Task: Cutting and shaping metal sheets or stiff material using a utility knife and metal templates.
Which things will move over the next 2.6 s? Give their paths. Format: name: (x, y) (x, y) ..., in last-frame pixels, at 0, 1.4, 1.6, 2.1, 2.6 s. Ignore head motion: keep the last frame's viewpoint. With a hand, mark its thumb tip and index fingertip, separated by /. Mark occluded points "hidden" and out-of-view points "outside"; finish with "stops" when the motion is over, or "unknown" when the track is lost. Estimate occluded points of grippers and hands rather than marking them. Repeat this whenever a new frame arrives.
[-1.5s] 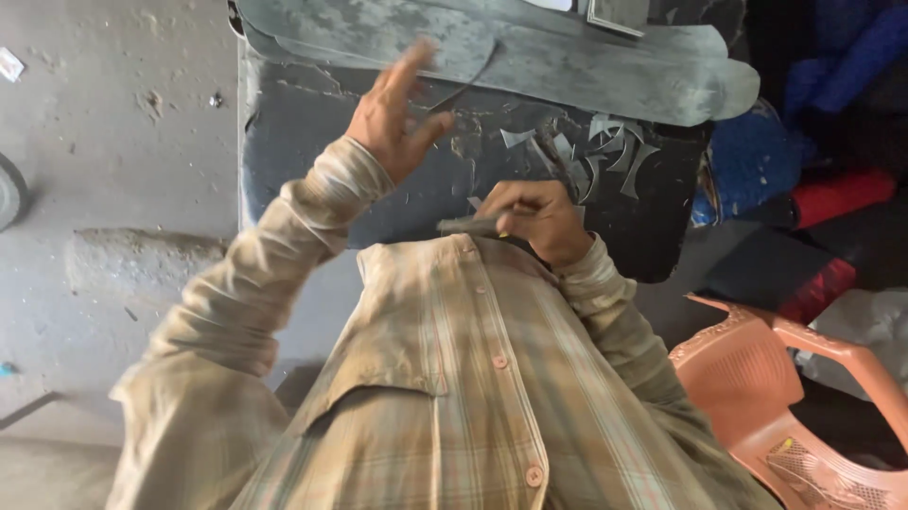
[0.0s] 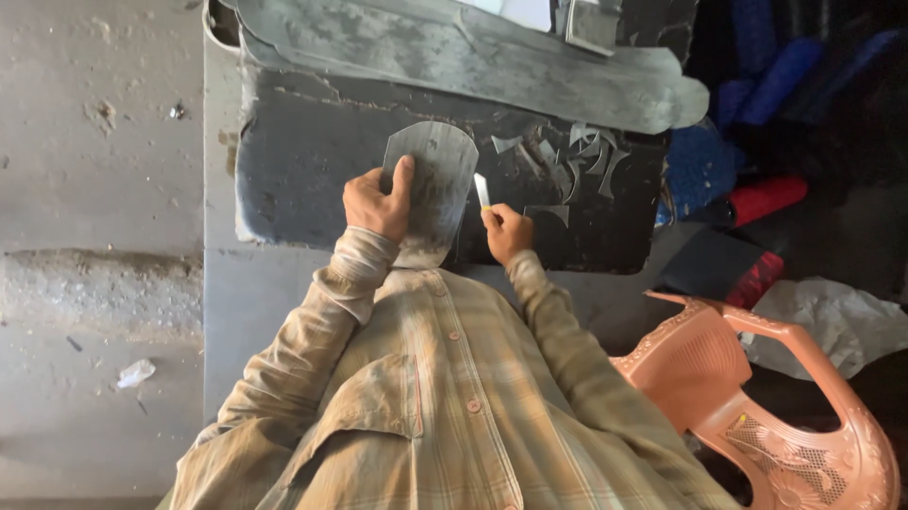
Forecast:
gray sheet piece with rounded end: (430, 187) (502, 232) (460, 205) (458, 206) (462, 227)
yellow utility knife: (484, 201) (513, 60) (502, 70) (517, 83) (533, 96)
left hand: (410, 158)/(395, 195) (473, 211)/(444, 227) (435, 186)/(419, 215) (432, 185)/(411, 219) (436, 208)/(425, 229)
right hand: (485, 211)/(488, 211) (498, 81)/(499, 64) (487, 83)/(494, 64) (513, 193)/(514, 188) (518, 97)/(523, 86)

